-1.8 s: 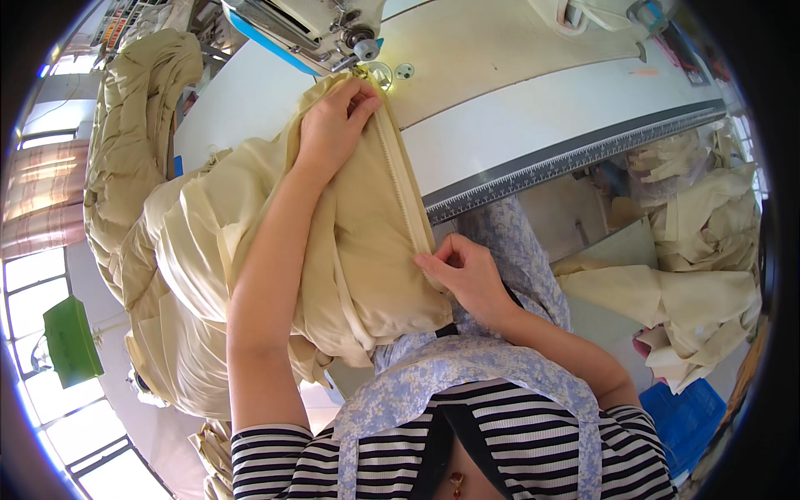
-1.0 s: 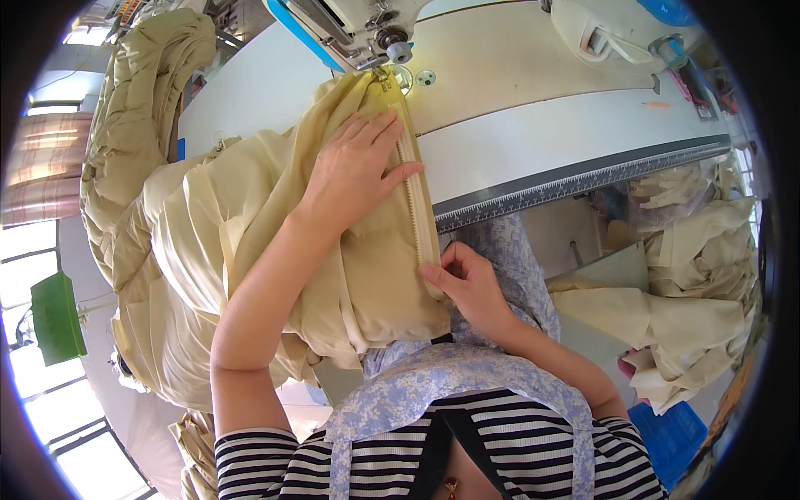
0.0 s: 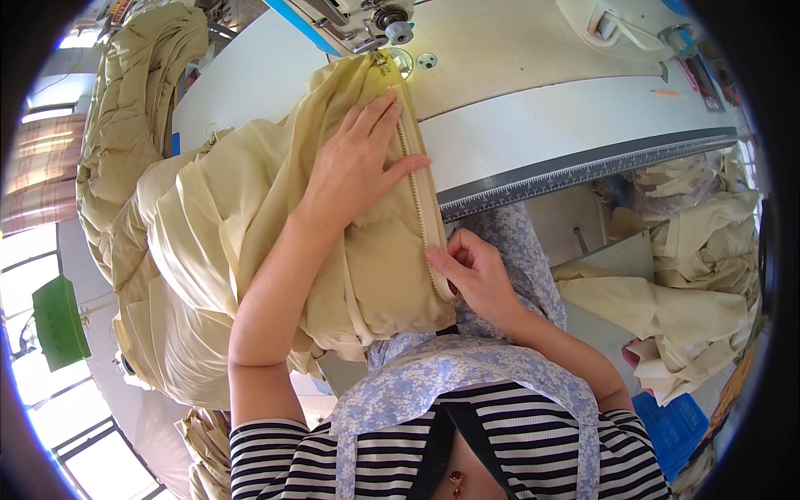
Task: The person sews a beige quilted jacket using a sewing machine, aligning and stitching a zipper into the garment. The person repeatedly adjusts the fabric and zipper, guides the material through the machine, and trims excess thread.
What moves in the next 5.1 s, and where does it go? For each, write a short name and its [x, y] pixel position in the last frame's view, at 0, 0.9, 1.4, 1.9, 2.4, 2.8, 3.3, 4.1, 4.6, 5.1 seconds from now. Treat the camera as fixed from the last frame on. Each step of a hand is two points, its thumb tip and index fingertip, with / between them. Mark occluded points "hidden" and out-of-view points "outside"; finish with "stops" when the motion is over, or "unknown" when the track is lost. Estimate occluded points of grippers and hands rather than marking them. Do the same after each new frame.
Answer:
beige quilted jacket: [281, 237] [270, 227] [268, 217] [267, 216] [262, 212] [257, 213] [261, 223] [256, 218] [255, 212] [251, 215]
long cream zipper: [420, 181] [431, 143] [434, 149] [437, 154] [431, 158] [432, 159] [423, 146] [348, 164] [358, 159] [342, 147]
left hand: [421, 158]/[396, 103] [437, 169]/[406, 111] [430, 148]/[395, 93] [426, 144]/[393, 89] [428, 142]/[396, 90] [422, 133]/[400, 85] [419, 186]/[426, 151] [331, 124]/[343, 114] [348, 122]/[353, 107] [325, 98]/[333, 96]
right hand: [428, 252]/[445, 266] [418, 69]/[432, 70] [405, 58]/[411, 44] [412, 64]/[416, 49] [423, 57]/[425, 47] [472, 248]/[483, 239] [478, 246]/[488, 236] [415, 196]/[403, 181] [427, 187]/[417, 176] [430, 202]/[429, 196]

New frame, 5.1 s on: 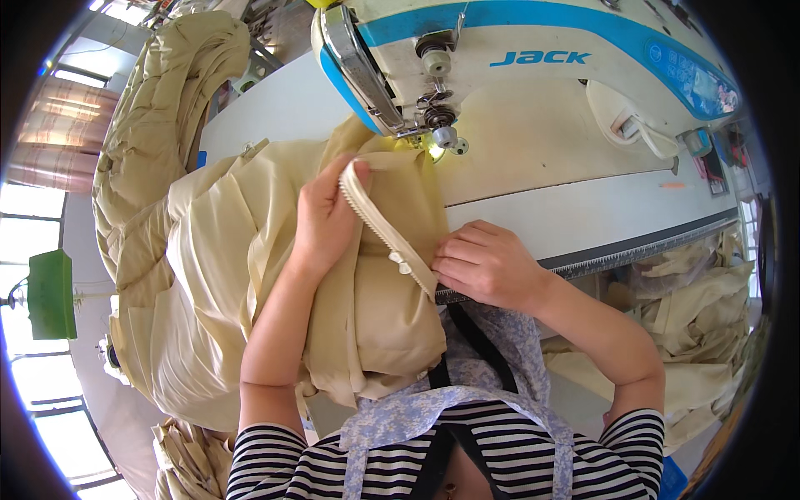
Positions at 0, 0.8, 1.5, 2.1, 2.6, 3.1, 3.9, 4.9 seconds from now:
beige quilted jacket: [278, 262] [278, 254] [270, 237] [283, 238] [280, 234] [269, 237] [278, 270] [265, 259]
long cream zipper: [372, 215] [436, 237] [423, 227] [433, 237] [437, 234] [433, 219] [413, 279] [447, 261]
left hand: [364, 166]/[370, 162] [429, 229]/[424, 221] [418, 190]/[421, 175] [414, 240]/[421, 221] [421, 238]/[425, 222] [417, 187]/[413, 178] [293, 400]/[306, 386] [353, 218]/[362, 185]
right hand: [443, 276]/[443, 271] [449, 303]/[448, 297] [437, 266]/[430, 257] [453, 298]/[440, 290] [452, 296]/[442, 287] [443, 237]/[431, 226] [420, 369]/[402, 364] [431, 369]/[413, 361]

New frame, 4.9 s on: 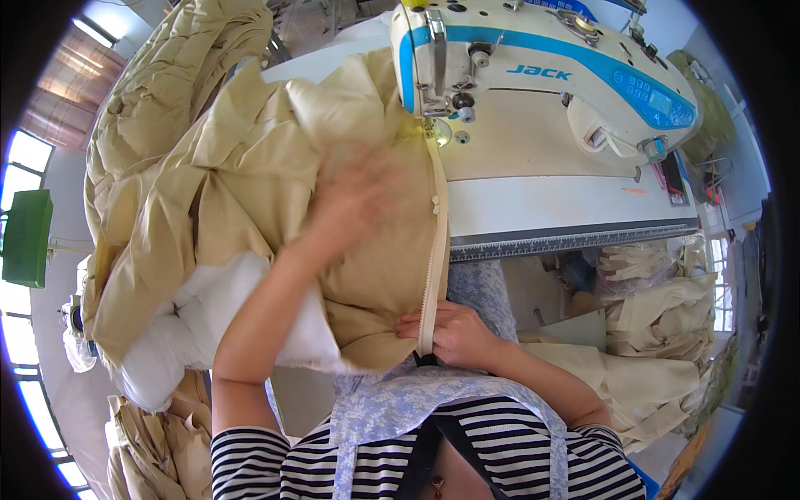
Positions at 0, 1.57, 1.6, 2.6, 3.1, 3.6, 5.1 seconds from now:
beige quilted jacket: [275, 212] [308, 193] [308, 192] [292, 180] [293, 190] [276, 197] [277, 207]
long cream zipper: [440, 237] [407, 208] [407, 207] [432, 200] [438, 192] [438, 176] [438, 177]
left hand: [364, 187]/[377, 160] [409, 184]/[424, 172] [410, 185]/[424, 173] [426, 171]/[435, 159] [423, 189]/[425, 155] [420, 172]/[418, 167] [420, 172]/[415, 173]
right hand: [418, 340]/[402, 331] [430, 258]/[422, 248] [432, 263]/[425, 253] [440, 246]/[439, 235] [435, 209]/[438, 165] [446, 195]/[445, 167] [443, 210]/[442, 180]

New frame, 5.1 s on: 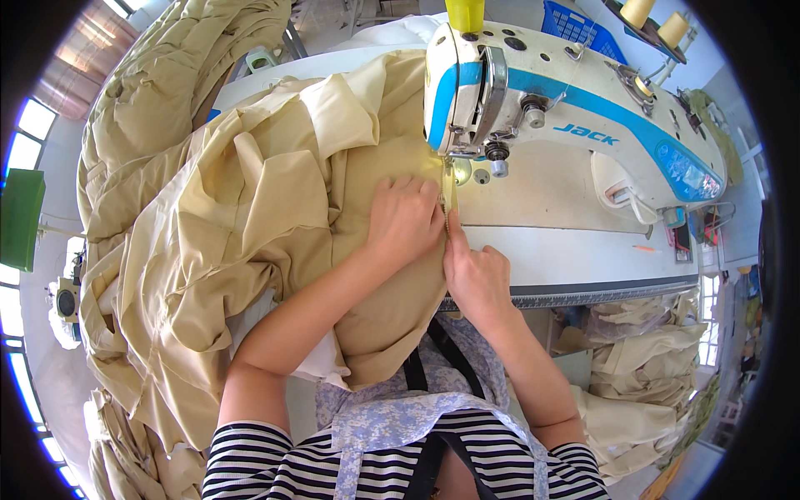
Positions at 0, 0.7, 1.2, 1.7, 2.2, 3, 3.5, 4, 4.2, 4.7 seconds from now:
beige quilted jacket: [275, 225] [273, 222] [274, 225] [280, 221] [295, 228] [309, 220] [299, 213] [301, 216] [309, 213] [308, 211]
long cream zipper: [450, 212] [448, 215] [447, 213] [454, 230] [423, 244] [438, 248] [443, 244] [430, 246] [412, 241] [430, 243]
left hand: [432, 204]/[426, 205] [436, 165]/[425, 162] [433, 170]/[421, 167] [423, 176]/[422, 155] [415, 229]/[435, 204] [430, 252]/[436, 235] [433, 248]/[437, 234] [430, 228]/[440, 211] [428, 220]/[437, 205] [424, 229]/[441, 211]
right hand: [451, 247]/[454, 216] [449, 248]/[453, 215] [448, 249]/[452, 216] [451, 267]/[460, 228] [447, 297]/[440, 284] [442, 321]/[438, 314] [443, 317]/[444, 309] [433, 312]/[429, 305] [437, 315]/[438, 308] [438, 313]/[438, 305]

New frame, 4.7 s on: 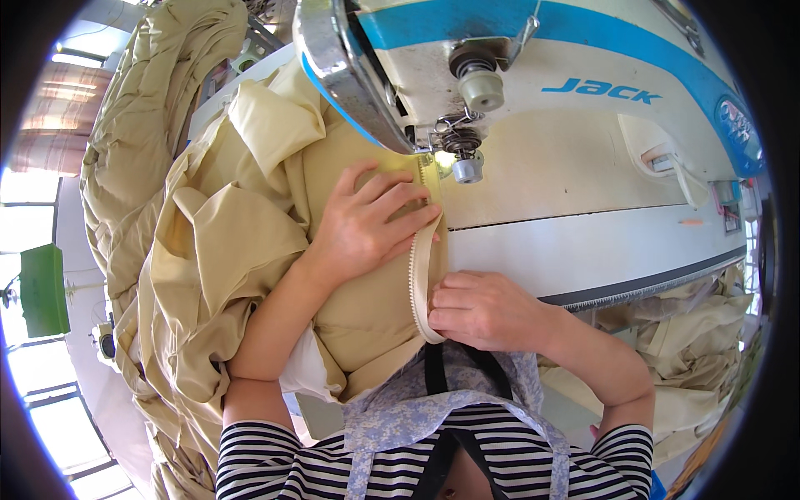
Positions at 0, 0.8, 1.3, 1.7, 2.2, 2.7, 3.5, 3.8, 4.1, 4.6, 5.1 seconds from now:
beige quilted jacket: [275, 244] [254, 257] [264, 246] [253, 221] [253, 224] [254, 223] [251, 222] [245, 210] [247, 193] [251, 196] [245, 193]
long cream zipper: [422, 250] [400, 265] [429, 304] [448, 277] [436, 283] [449, 296] [449, 272] [451, 263] [441, 247] [440, 259] [447, 252]
left hand: [417, 230]/[431, 207] [294, 315]/[303, 305] [172, 352]/[181, 337] [276, 236]/[257, 249] [366, 278]/[368, 253] [432, 297]/[440, 262] [422, 270]/[442, 257] [429, 267]/[438, 256] [416, 239]/[437, 220] [412, 262]/[434, 242] [419, 246]/[434, 231]
right hand: [441, 330]/[438, 323] [397, 348]/[390, 340] [408, 394]/[412, 387] [419, 370]/[413, 358] [430, 377]/[421, 369] [434, 387]/[423, 379] [441, 348]/[425, 340] [439, 345]/[419, 337] [439, 323]/[422, 315] [440, 341]/[423, 334] [440, 334]/[426, 328]

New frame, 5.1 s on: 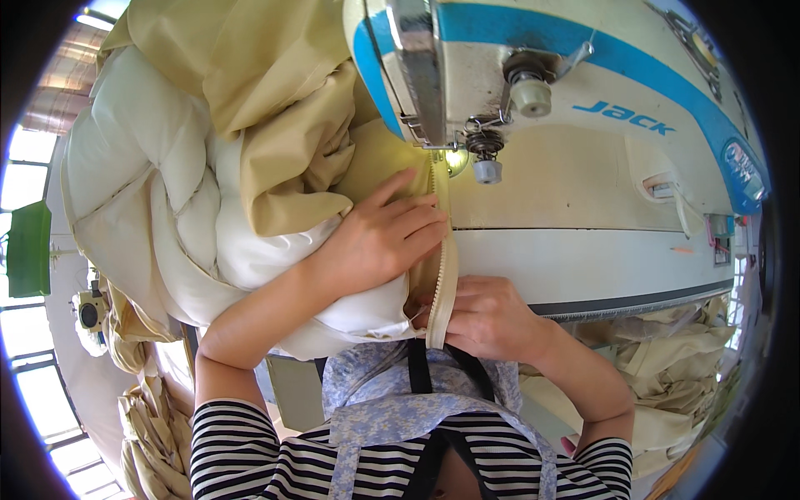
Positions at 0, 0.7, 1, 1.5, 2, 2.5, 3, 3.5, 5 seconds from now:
beige quilted jacket: [250, 169] [239, 165] [250, 214] [256, 225] [258, 241] [259, 220] [262, 212] [252, 181] [259, 171]
long cream zipper: [448, 252] [436, 260] [439, 282] [461, 269] [415, 301] [441, 281] [448, 272] [457, 253] [456, 246]
left hand: [419, 243]/[437, 230] [311, 188]/[279, 175] [374, 398]/[357, 377] [347, 264]/[344, 255] [388, 271]/[425, 240] [415, 261]/[441, 248] [428, 267]/[443, 253] [425, 228]/[442, 212] [428, 255]/[440, 239]
right hand: [432, 332]/[419, 325] [415, 303]/[404, 286] [399, 386]/[377, 379] [447, 353]/[463, 331] [467, 322]/[461, 303] [455, 330]/[440, 312] [455, 343]/[430, 320] [450, 317]/[427, 286] [453, 332]/[452, 323]

